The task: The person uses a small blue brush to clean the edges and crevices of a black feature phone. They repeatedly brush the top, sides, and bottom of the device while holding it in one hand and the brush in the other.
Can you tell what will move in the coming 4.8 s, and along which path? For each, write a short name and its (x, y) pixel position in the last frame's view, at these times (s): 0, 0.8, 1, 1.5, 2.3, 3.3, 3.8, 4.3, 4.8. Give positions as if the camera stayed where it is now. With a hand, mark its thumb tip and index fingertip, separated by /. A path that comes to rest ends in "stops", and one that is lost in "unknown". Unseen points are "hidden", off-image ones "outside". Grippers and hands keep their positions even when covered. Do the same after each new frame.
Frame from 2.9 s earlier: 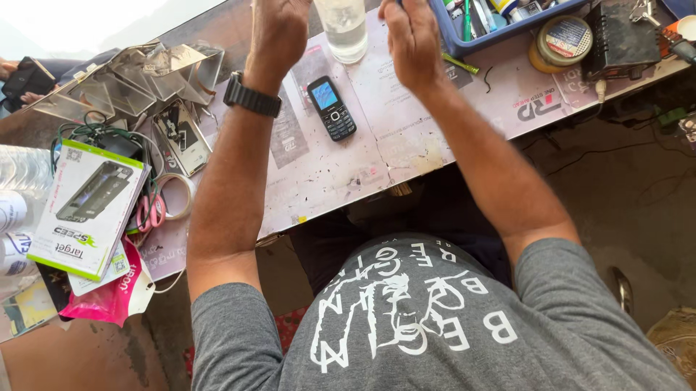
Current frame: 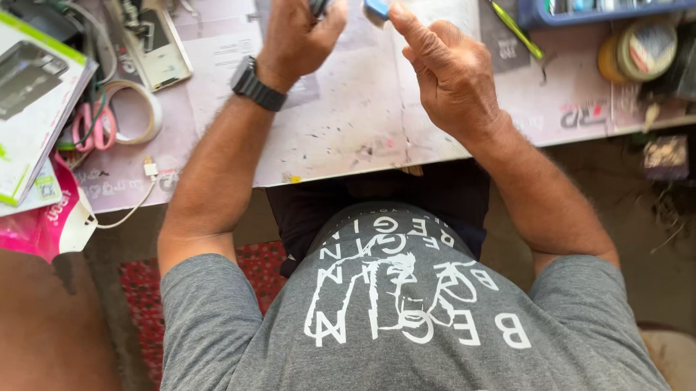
black feature phone: (319, 7) (343, 7) (345, 9) (345, 8) (338, 1) outside outside outside outside
small blue brush: (378, 11) (366, 23) (368, 22) (369, 9) (367, 9) outside outside outside outside
left hand: (342, 3)/(335, 1) (371, 6)/(356, 10) (374, 7)/(359, 8) (377, 4)/(362, 9) outside/(360, 8) outside outside outside outside/(350, 1)
right hand: (406, 46)/(402, 13) (393, 41)/(378, 15) (393, 38)/(378, 14) (391, 34)/(381, 9) (398, 32)/(378, 7) (397, 17)/outside (390, 17)/outside (372, 20)/outside (371, 23)/outside

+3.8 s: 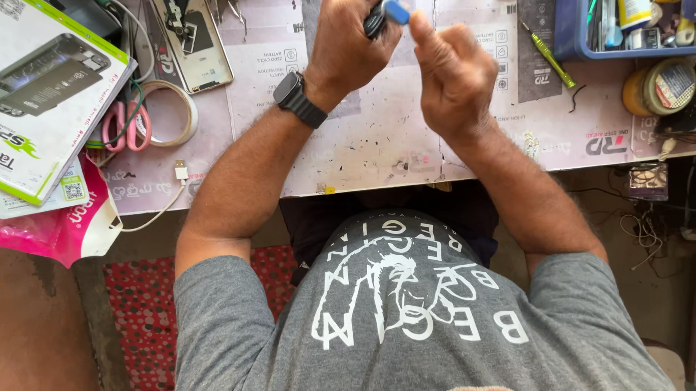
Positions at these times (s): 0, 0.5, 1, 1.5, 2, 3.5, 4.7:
small blue brush: (400, 15) (389, 8) (386, 13) (384, 25) (401, 27) (408, 10) (393, 26)
left hand: (403, 15)/(394, 15) (395, 12)/(379, 26) (398, 12)/(378, 27) (398, 14)/(385, 26) (398, 15)/(385, 18) (396, 16)/(387, 19) (397, 26)/(382, 30)
right hand: (419, 47)/(417, 20) (401, 49)/(408, 14) (399, 51)/(403, 20) (401, 51)/(404, 21) (422, 51)/(415, 26) (416, 52)/(424, 18) (410, 49)/(412, 20)

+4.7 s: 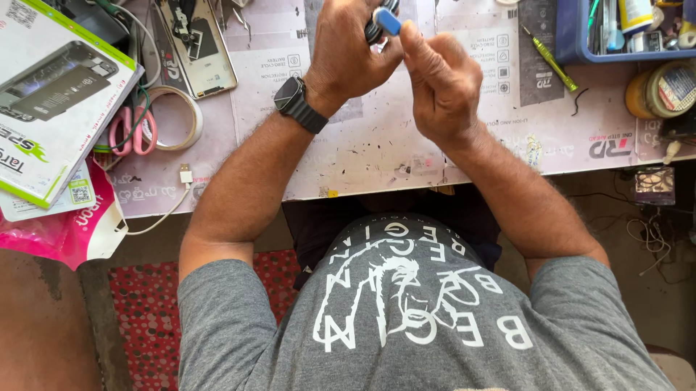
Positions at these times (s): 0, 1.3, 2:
right hand: (408, 46)/(410, 17) (410, 47)/(410, 18) (401, 54)/(399, 27)

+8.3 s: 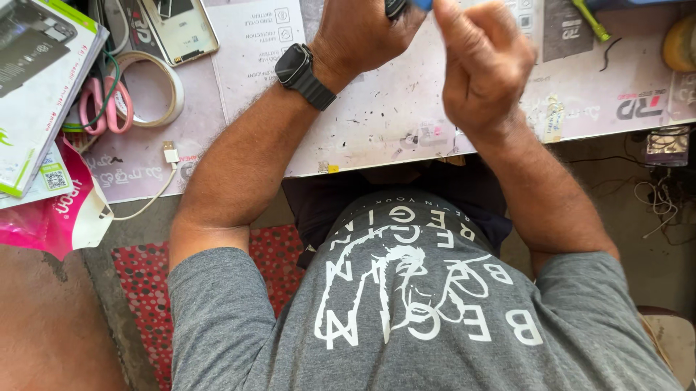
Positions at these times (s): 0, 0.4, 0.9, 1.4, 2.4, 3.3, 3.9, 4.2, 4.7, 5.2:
black feature phone: (395, 7) outside (403, 1) outside outside outside outside (410, 1) outside (405, 8)
small blue brush: (423, 4) outside (415, 20) (413, 19) (512, 39) (445, 4) (427, 5) (421, 13) (426, 19) outside
left hand: (421, 4)/(409, 5) outside outside outside outside outside outside outside outside outside
right hand: (447, 26)/(440, 3) (448, 23)/(437, 3) (448, 34)/(433, 13) (440, 36)/(426, 11) (531, 48)/outside (471, 37)/(457, 7) (454, 19)/outside (444, 26)/(435, 4) (466, 28)/(446, 6) (461, 21)/outside

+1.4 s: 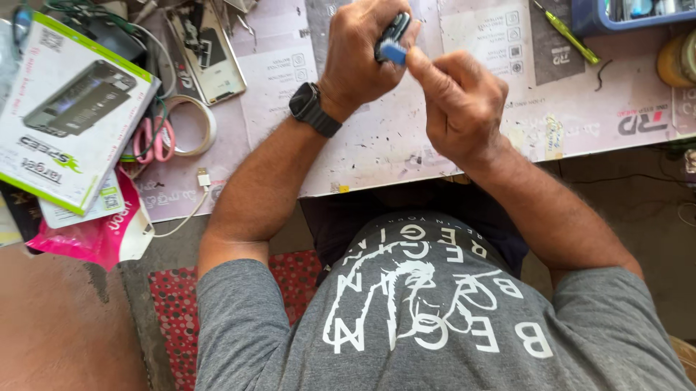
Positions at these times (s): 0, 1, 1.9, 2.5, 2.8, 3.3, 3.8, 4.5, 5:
small blue brush: (398, 55) (481, 67) (425, 42) (409, 44) (405, 50) (409, 55) (418, 35) (411, 43) (402, 59)
left hand: (412, 21)/(400, 26) (419, 17)/(411, 16) (414, 23)/(401, 25) (423, 30)/(411, 30) (419, 30)/(410, 27) (420, 29)/(408, 30) (418, 37)/(414, 29) (419, 28)/(411, 28) (423, 33)/(409, 37)
right hand: (425, 68)/(407, 48) (499, 73)/(466, 30) (452, 67)/(433, 44) (436, 53)/(423, 32) (428, 59)/(414, 42) (446, 60)/(423, 44) (442, 54)/(427, 37) (441, 66)/(423, 49) (435, 65)/(416, 51)

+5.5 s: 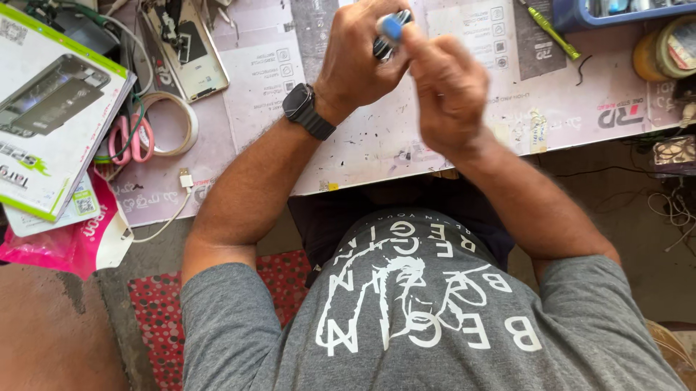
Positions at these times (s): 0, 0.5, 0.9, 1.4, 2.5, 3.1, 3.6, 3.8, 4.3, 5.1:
black feature phone: (389, 37) (391, 40) (389, 32) (397, 20) (399, 32) (393, 19) (382, 22) (385, 19) stops
small blue brush: (395, 30) (395, 39) (395, 30) (405, 17) (394, 42) (384, 41) (404, 34) (401, 38) (400, 24) (383, 40)
left hand: (413, 35)/(407, 28) (411, 33)/(405, 27) (409, 31)/(403, 25) (408, 23)/(406, 12) (415, 22)/(406, 19) (411, 7)/(401, 6) (401, 11)/(392, 10) (402, 2)/(393, 2) (412, 8)/(406, 6) (403, 12)/(397, 5)
right hand: (415, 58)/(411, 31) (415, 59)/(408, 36) (411, 58)/(401, 33) (426, 45)/(415, 20) (418, 50)/(405, 29) (409, 50)/(397, 31) (421, 52)/(404, 34) (429, 53)/(409, 38) (438, 42)/(420, 21) (428, 43)/(401, 26)

